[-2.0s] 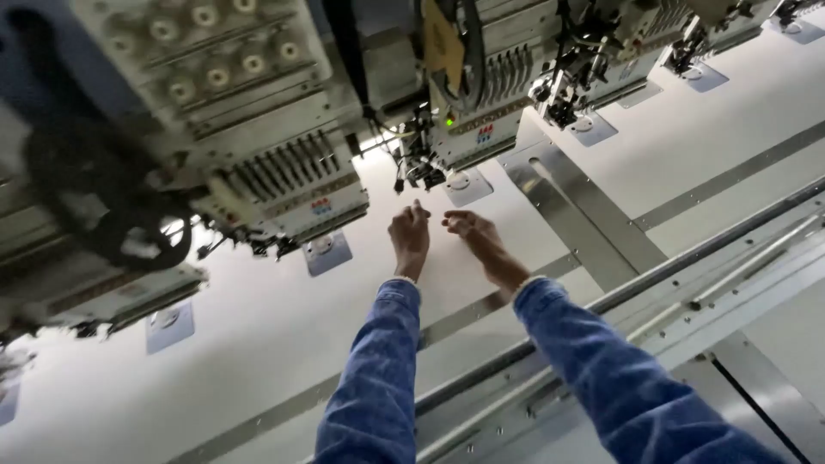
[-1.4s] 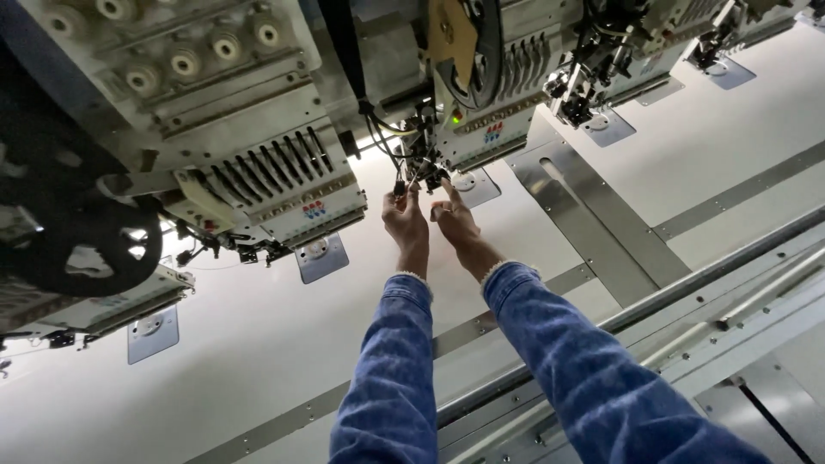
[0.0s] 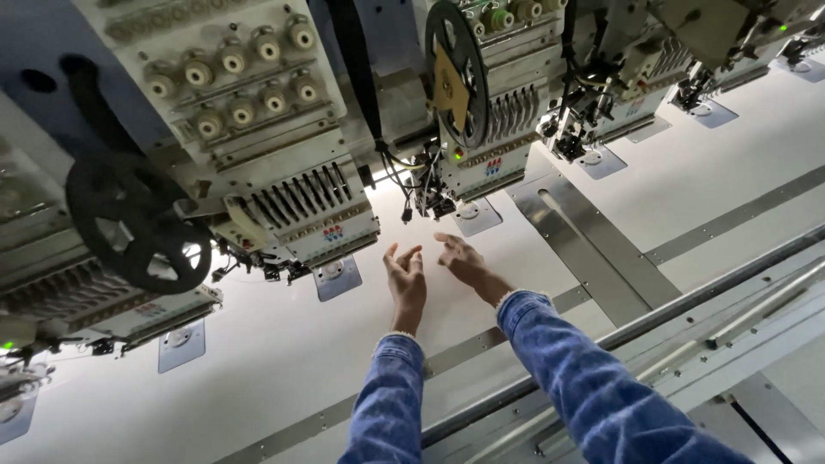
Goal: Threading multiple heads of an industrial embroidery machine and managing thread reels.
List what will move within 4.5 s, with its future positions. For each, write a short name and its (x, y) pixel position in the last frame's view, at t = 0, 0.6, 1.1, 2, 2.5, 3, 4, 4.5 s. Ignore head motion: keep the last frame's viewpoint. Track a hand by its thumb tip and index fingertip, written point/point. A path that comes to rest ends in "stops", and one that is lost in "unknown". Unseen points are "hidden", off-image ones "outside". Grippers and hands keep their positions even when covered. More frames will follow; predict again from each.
black spoked reel: (458, 75) (458, 75) (459, 76) (469, 66) (450, 71) (469, 97) outside outside
brown cardboard piece: (450, 88) (450, 88) (449, 88) (444, 83) (427, 97) (348, 86) (421, 84) (428, 98)
left hand: (419, 255)/(396, 243) (423, 127)/(428, 114) (439, 71)/(432, 77) (425, 60)/(439, 84) (432, 98)/(424, 71) (327, 102)/(309, 90) (429, 96)/(388, 56) (435, 103)/(431, 82)
right hand: (437, 256)/(437, 226) (485, 170)/(482, 161) (461, 134)/(487, 107) (468, 117)/(472, 102) (457, 118)/(461, 103) (483, 112)/(484, 109) (548, 325)/(554, 322) (450, 105)/(426, 93)

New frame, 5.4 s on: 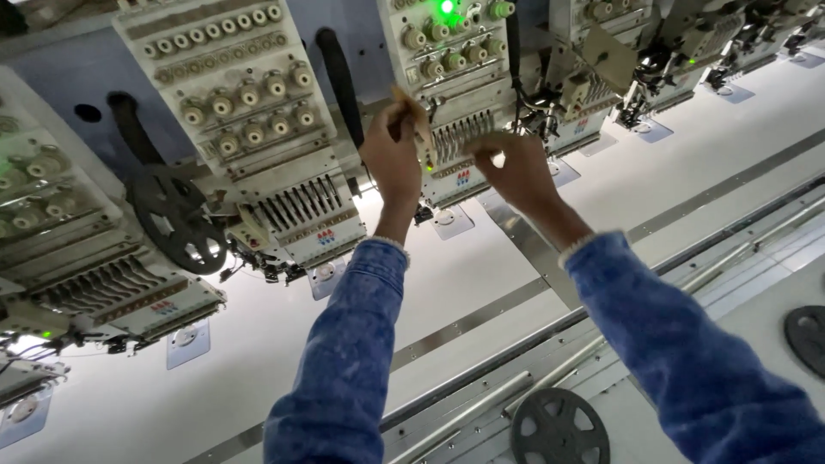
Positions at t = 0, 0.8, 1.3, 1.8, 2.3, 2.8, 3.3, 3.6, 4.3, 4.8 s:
black spoked reel: (559, 434) (559, 434) (572, 463) outside stops
black spoked reel: (178, 219) (178, 219) (178, 219) (178, 219) (178, 219) (178, 219) (178, 219) (178, 219) (194, 207) (196, 203)
left hand: (411, 118)/(403, 105) (423, 129)/(415, 110) (379, 356)/(375, 337) (276, 306)/(283, 300) (282, 279)/(277, 279) (267, 283)/(272, 286) (253, 294)/(252, 291) (292, 308)/(271, 296) (208, 214)/(203, 205) (204, 207)/(204, 198)
right hand: (475, 153)/(462, 148) (580, 425)/(573, 412) outside/(538, 426) (411, 407)/(401, 393) (295, 315)/(304, 276) (296, 295)/(299, 271) (298, 295)/(299, 271) (306, 296)/(307, 268) (223, 269)/(262, 228) (215, 237)/(237, 242)

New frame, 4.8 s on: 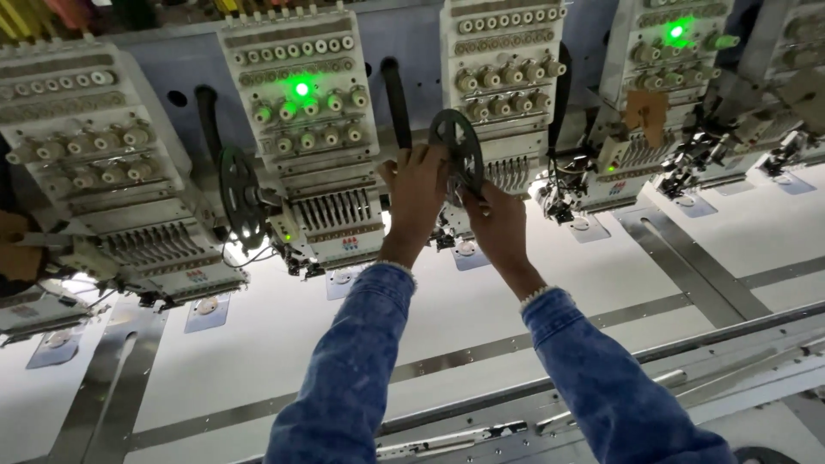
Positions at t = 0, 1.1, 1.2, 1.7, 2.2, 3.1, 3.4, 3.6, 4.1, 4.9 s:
black spoked reel: (458, 157) outside outside hidden hidden hidden hidden hidden hidden hidden
black spoked reel: (241, 197) (241, 197) (241, 197) (241, 197) (241, 197) (241, 197) (241, 197) (241, 197) (237, 200) (185, 236)
brown cardboard piece: hidden hidden hidden hidden (266, 200) (266, 200) (266, 200) (266, 200) (267, 205) (215, 234)
left hand: (444, 164)/(445, 157) (316, 306)/(318, 314) (306, 302)/(309, 310) (294, 294)/(295, 297) (291, 285)/(291, 287) (286, 281)/(289, 284) (294, 303)/(290, 295) (264, 295)/(267, 289) (241, 202)/(244, 192) (180, 232)/(193, 232)
right hand: (458, 189)/(468, 197) outside outside (323, 345)/(331, 322) (304, 321)/(324, 280) (307, 307)/(316, 275) (308, 311)/(321, 276) (317, 316)/(311, 302) (237, 234)/(259, 227) (211, 263)/(222, 254)

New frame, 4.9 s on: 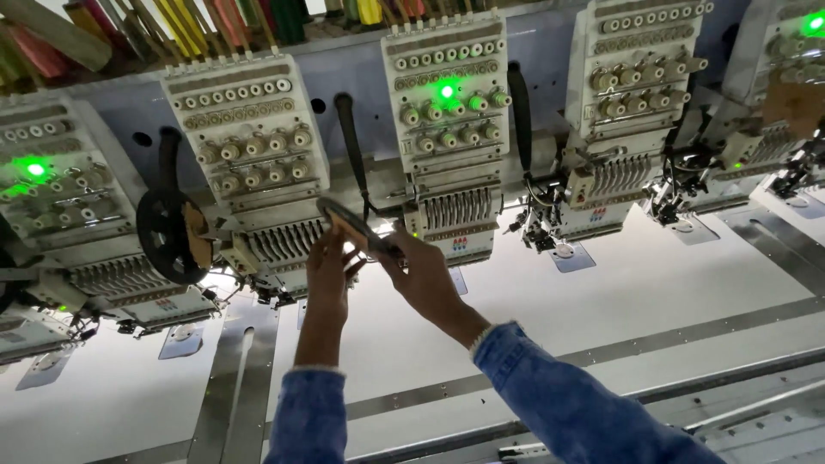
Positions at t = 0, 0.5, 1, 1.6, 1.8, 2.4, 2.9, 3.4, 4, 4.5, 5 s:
black spoked reel: (358, 228) (425, 351) outside outside stops
brown cardboard piece: (348, 232) (425, 398) hidden hidden hidden hidden hidden hidden hidden hidden hidden
black spoked reel: (171, 236) (171, 236) (171, 236) (171, 236) (171, 236) (171, 236) (171, 236) (171, 236) (171, 236) (184, 242) (145, 270)
left hand: (339, 227)/(336, 229) (392, 405)/(398, 404) outside (262, 343)/(258, 349) (263, 327)/(262, 331) (271, 299)/(271, 301) (268, 303)/(251, 301) (254, 308)/(255, 309) (190, 298)/(188, 291) (172, 240)/(180, 231) (137, 276)/(119, 268)
right hand: (372, 255)/(380, 247) (450, 355)/(460, 353) (479, 430)/(481, 437) (376, 414)/(386, 413) (312, 370)/(309, 348) (277, 343)/(287, 301) (280, 337)/(286, 299) (280, 337)/(279, 300) (282, 385)/(276, 375) (161, 290)/(218, 264) (176, 293)/(201, 304)

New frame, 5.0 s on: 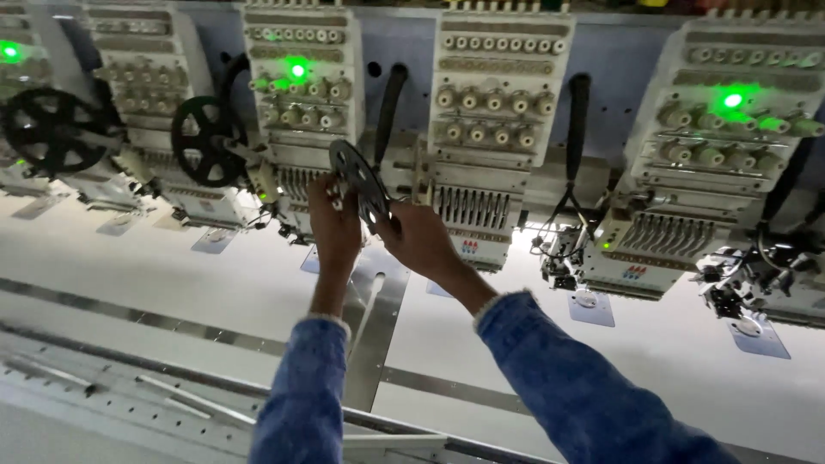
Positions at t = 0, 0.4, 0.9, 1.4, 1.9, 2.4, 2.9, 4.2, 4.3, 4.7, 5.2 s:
black spoked reel: (360, 184) (433, 401) outside outside stops
left hand: (349, 188)/(337, 176) (393, 389)/(390, 377) outside unknown
right hand: (377, 215)/(389, 233) (470, 407)/(478, 442) outside outside unknown

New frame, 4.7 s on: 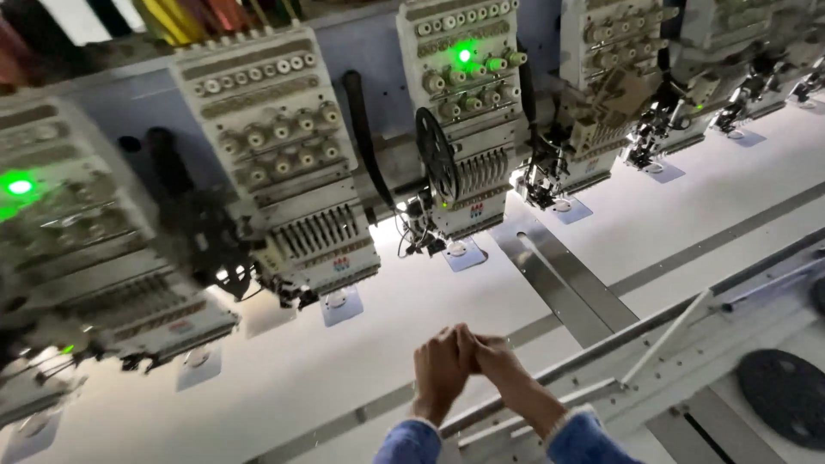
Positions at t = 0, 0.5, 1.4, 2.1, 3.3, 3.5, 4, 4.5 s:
black spoked reel: (437, 155) (437, 155) (437, 155) (437, 155) (450, 313) (518, 392) (621, 445) (621, 445)
left hand: (464, 330)/(464, 347) (429, 253)/(418, 256) (411, 267)/(407, 268) (426, 182)/(419, 168) (397, 310)/(404, 304) (472, 392)/(471, 384) (464, 431)/(471, 433) (318, 365)/(319, 385)
right hand: (461, 327)/(467, 362) (446, 278)/(449, 250) (445, 274)/(435, 249) (463, 215)/(472, 188) (495, 305)/(485, 288) (546, 364)/(537, 354) (526, 421)/(522, 408) (292, 422)/(304, 423)

